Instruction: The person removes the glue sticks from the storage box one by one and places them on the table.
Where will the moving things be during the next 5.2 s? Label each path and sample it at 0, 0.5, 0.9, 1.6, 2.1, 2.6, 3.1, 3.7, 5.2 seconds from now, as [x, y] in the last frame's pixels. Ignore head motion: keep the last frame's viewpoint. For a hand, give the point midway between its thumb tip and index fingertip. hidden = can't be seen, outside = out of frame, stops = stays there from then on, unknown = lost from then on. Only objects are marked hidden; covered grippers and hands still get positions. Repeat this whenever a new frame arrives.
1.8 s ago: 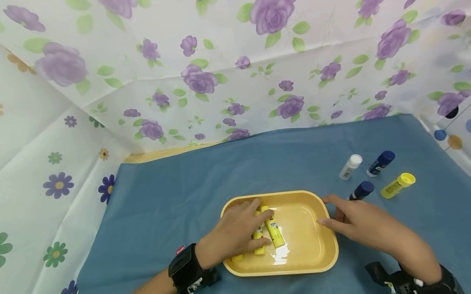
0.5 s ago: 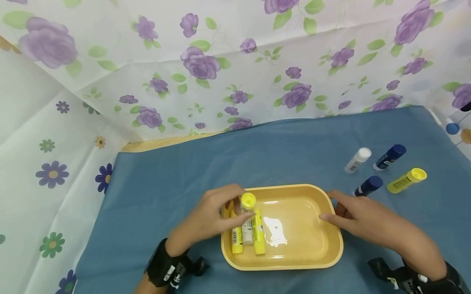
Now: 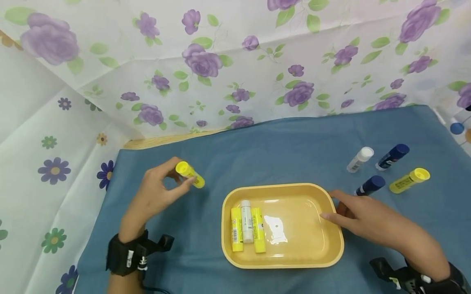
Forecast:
yellow glue stick: [190, 175] [167, 176] stops
white glue stick: [247, 221] [247, 221] [247, 221] [247, 221] [247, 221] [247, 221] [247, 221] [247, 221] [265, 229]
yellow glue stick: [258, 230] [258, 230] [258, 230] [258, 230] [258, 230] [258, 230] [258, 230] [258, 230] [283, 223]
left hand: [191, 177] [168, 178] [169, 183] [168, 179] [160, 171] [173, 172] [210, 188] [250, 219] [260, 225]
right hand: [316, 205] [316, 207] [316, 206] [316, 208] [316, 209] [315, 210] [315, 210] [308, 203] [306, 200]

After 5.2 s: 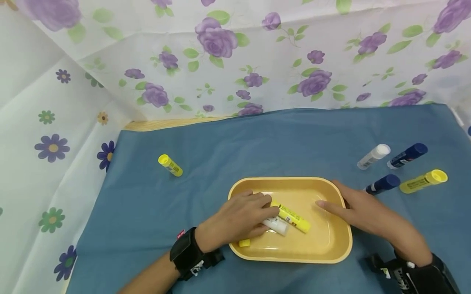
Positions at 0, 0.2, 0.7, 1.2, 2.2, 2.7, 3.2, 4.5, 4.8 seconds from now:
white glue stick: [272, 223] [272, 223] [229, 169] [219, 159] [218, 156] stops
yellow glue stick: [291, 217] [292, 213] [292, 213] [292, 213] [292, 213] [292, 213] [292, 213] [285, 220] [273, 212]
left hand: [267, 218] [267, 220] [232, 172] [220, 163] [218, 159] [216, 154] [245, 172] [277, 220] [270, 214]

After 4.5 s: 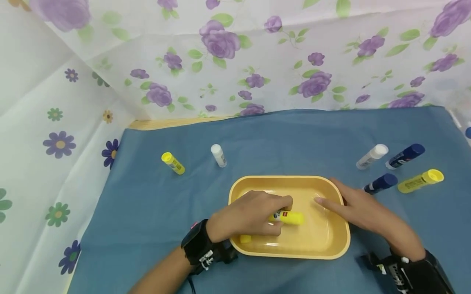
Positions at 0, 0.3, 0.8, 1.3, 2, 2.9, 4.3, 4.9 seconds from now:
yellow glue stick: [285, 217] [273, 209] [232, 188] [173, 185] [164, 194] stops
yellow glue stick: [245, 238] [245, 238] [245, 238] [245, 238] [245, 238] [245, 238] [253, 214] [255, 213]
left hand: [276, 217] [270, 211] [230, 194] [175, 184] [167, 194] [186, 185] [254, 212] [253, 203]

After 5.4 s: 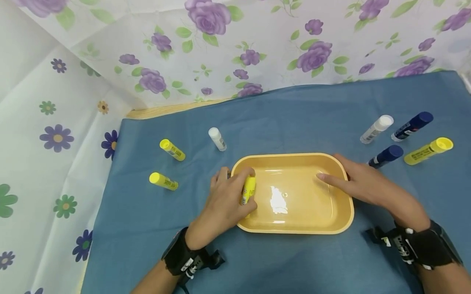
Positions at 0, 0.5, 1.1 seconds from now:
yellow glue stick: [248, 190] [241, 170] [221, 177]
left hand: [250, 184] [241, 164] [221, 173]

